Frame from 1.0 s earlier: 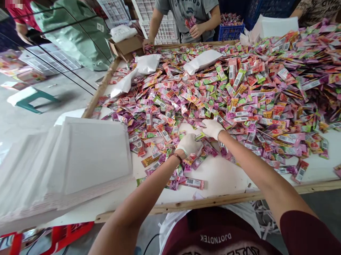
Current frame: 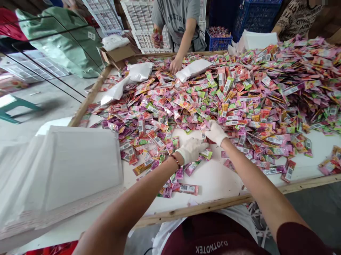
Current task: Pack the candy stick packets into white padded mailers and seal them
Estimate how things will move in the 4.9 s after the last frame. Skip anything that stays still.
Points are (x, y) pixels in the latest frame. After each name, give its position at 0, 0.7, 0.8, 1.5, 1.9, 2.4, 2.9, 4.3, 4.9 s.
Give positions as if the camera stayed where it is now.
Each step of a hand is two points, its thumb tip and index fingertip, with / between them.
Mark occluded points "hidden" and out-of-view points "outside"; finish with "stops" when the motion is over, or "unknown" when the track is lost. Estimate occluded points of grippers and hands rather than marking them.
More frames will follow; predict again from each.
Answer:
bunch of candy stick packets: (198, 152) (181, 150) (178, 150) (168, 157) (169, 162) (159, 165) (171, 163) (162, 143) (173, 145)
left hand: (198, 152)/(206, 148) (185, 144)/(183, 138) (178, 139)/(177, 136) (168, 139)/(168, 134) (165, 167)/(163, 165) (143, 162)/(140, 159) (152, 176)/(151, 166) (151, 146)/(149, 137) (174, 148)/(178, 144)
right hand: (205, 132)/(207, 128) (215, 140)/(217, 134) (218, 143)/(216, 136) (214, 150)/(207, 143) (209, 154)/(205, 146) (179, 157)/(175, 152) (194, 150)/(191, 145) (172, 152)/(177, 143) (167, 160)/(167, 149)

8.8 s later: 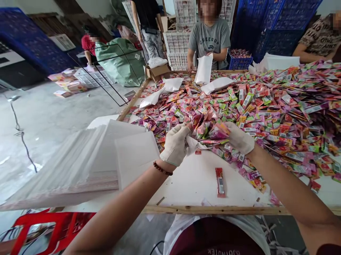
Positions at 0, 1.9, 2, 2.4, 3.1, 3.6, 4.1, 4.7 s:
white padded mailer: (189, 144) (190, 155) (189, 155) (190, 155) (192, 152) (189, 151) (186, 149) (185, 152)
left hand: (193, 126)/(187, 130) (198, 157)/(199, 148) (199, 158)/(200, 149) (199, 160)/(203, 152) (208, 168)/(212, 160) (206, 173)/(204, 167) (184, 172)/(183, 174) (181, 163)/(177, 162)

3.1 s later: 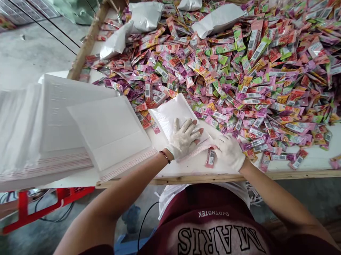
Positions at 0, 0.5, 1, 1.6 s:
white padded mailer: (178, 125) (176, 122) (174, 119) (172, 124)
left hand: (198, 141)/(203, 132) (196, 146)/(194, 140) (171, 145)/(170, 147) (165, 138)/(161, 135)
right hand: (209, 151)/(209, 144) (215, 154)/(207, 147) (198, 134)/(199, 136) (195, 132)/(198, 125)

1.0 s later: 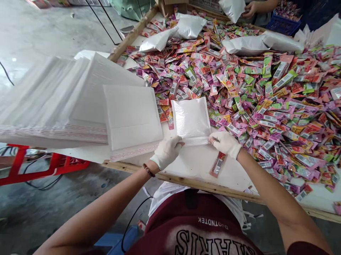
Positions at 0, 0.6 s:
left hand: (182, 144)/(180, 146) (182, 136)/(177, 132)
right hand: (209, 140)/(210, 143) (207, 138)/(210, 132)

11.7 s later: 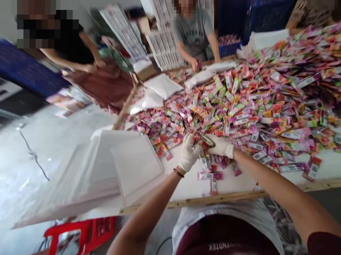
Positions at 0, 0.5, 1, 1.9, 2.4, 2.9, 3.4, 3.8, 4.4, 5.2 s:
bunch of candy stick packets: (204, 145) (214, 165) (205, 168) (202, 164) (209, 163) (217, 162) (217, 165) (221, 176) (220, 178) (219, 160)
left hand: (200, 143)/(198, 136) (198, 159)/(193, 147) (192, 166)/(186, 164) (182, 164)/(187, 159) (195, 162)/(191, 157) (191, 160)/(193, 155) (192, 161)/(192, 156) (203, 186)/(202, 180) (207, 183)/(212, 185) (211, 166)/(211, 161)
right hand: (209, 150)/(204, 139) (234, 149)/(231, 141) (215, 160)/(216, 158) (215, 161)/(206, 160) (221, 157)/(222, 151) (229, 152)/(227, 148) (228, 154)/(226, 147) (242, 177)/(241, 172) (231, 185)/(230, 178) (232, 161)/(228, 156)

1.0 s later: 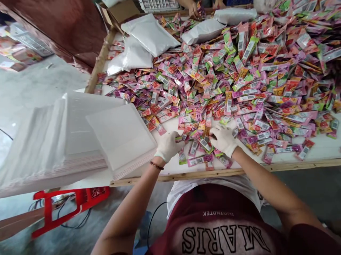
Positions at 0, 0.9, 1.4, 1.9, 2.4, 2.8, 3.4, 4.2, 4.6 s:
bunch of candy stick packets: (200, 144) (197, 140) (205, 140) (214, 140) (213, 142) (216, 153) (215, 155) (216, 138) (210, 117)
left hand: (186, 142)/(179, 139) (175, 139)/(181, 134) (190, 138)/(186, 133) (185, 136)/(188, 131) (187, 137)/(187, 132) (197, 162)/(196, 155) (201, 159)/(206, 160) (206, 143)/(207, 138) (196, 124)/(194, 115)
right hand: (211, 137)/(212, 136) (211, 138)/(201, 136) (219, 135)/(220, 129) (229, 131)/(226, 126) (226, 132)/(224, 125) (236, 155)/(235, 150) (224, 161)/(223, 155) (229, 140)/(226, 134) (226, 121)/(227, 116)

